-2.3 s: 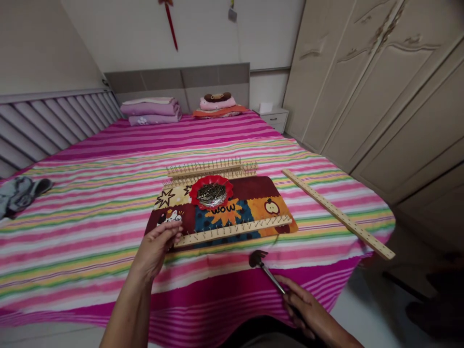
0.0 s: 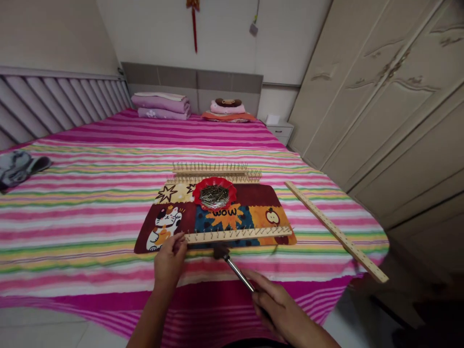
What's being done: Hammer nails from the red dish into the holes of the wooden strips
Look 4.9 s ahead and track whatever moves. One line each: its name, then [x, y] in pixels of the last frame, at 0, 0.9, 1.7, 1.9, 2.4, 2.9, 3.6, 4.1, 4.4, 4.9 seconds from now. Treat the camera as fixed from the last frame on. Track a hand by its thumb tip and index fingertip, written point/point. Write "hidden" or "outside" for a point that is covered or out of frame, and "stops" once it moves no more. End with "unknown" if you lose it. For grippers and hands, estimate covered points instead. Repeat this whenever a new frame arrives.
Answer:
claw hammer with black grip: [245, 280] [272, 289] [274, 295] [274, 296] [267, 304] [231, 272] [229, 282] [271, 291] stops
small metal nail: hidden hidden [165, 231] [172, 236] [179, 237] [182, 238] [182, 239] hidden hidden hidden
left hand: [186, 239]/[185, 235] [212, 202]/[213, 204] [168, 236]/[162, 233] [175, 238]/[171, 236] [180, 237]/[177, 237] [182, 241]/[183, 241] [180, 242]/[180, 238] [212, 208]/[215, 207] [217, 205]/[219, 207] [216, 199]/[214, 199]
right hand: [253, 294]/[241, 269] [283, 299]/[271, 283] [279, 301]/[272, 283] [277, 304]/[271, 285] [270, 314]/[261, 291] [232, 278]/[223, 253] [235, 291]/[219, 268] [280, 300]/[269, 283] [281, 297]/[269, 282] [279, 296]/[269, 282]

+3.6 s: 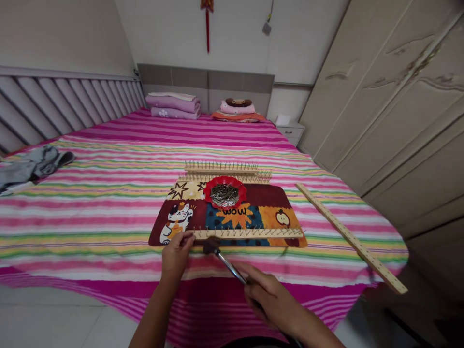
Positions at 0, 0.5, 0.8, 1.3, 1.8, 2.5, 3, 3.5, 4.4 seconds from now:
claw hammer with black grip: [241, 278] [281, 291] [280, 289] [280, 289] [283, 294] [283, 295] [283, 295] [283, 295] [217, 260]
small metal nail: hidden hidden hidden [227, 195] [191, 225] [176, 241] [179, 239] [185, 233] [187, 235]
left hand: [192, 236]/[192, 233] [223, 205]/[225, 205] [227, 203]/[229, 206] [227, 197]/[225, 197] [192, 231]/[189, 222] [174, 245]/[173, 239] [180, 239]/[176, 236] [188, 233]/[183, 232] [187, 237]/[187, 239]
right hand: [246, 287]/[230, 264] [290, 301]/[277, 284] [291, 298]/[277, 282] [289, 297]/[278, 282] [288, 300]/[278, 281] [288, 302]/[279, 283] [288, 301]/[279, 283] [288, 302]/[279, 283] [217, 263]/[207, 240]

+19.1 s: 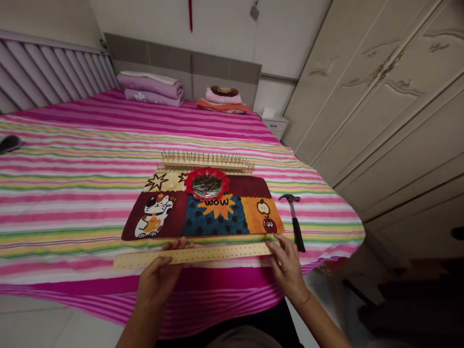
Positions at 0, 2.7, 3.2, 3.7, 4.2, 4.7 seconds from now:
wooden strip with empty holes: [197, 255] [191, 225] [189, 225] [193, 228] stops
right hand: [275, 252]/[263, 242] [263, 227]/[263, 220] [266, 227]/[266, 221] [293, 218]/[295, 214] [295, 219]/[296, 227] [293, 220]/[294, 226]

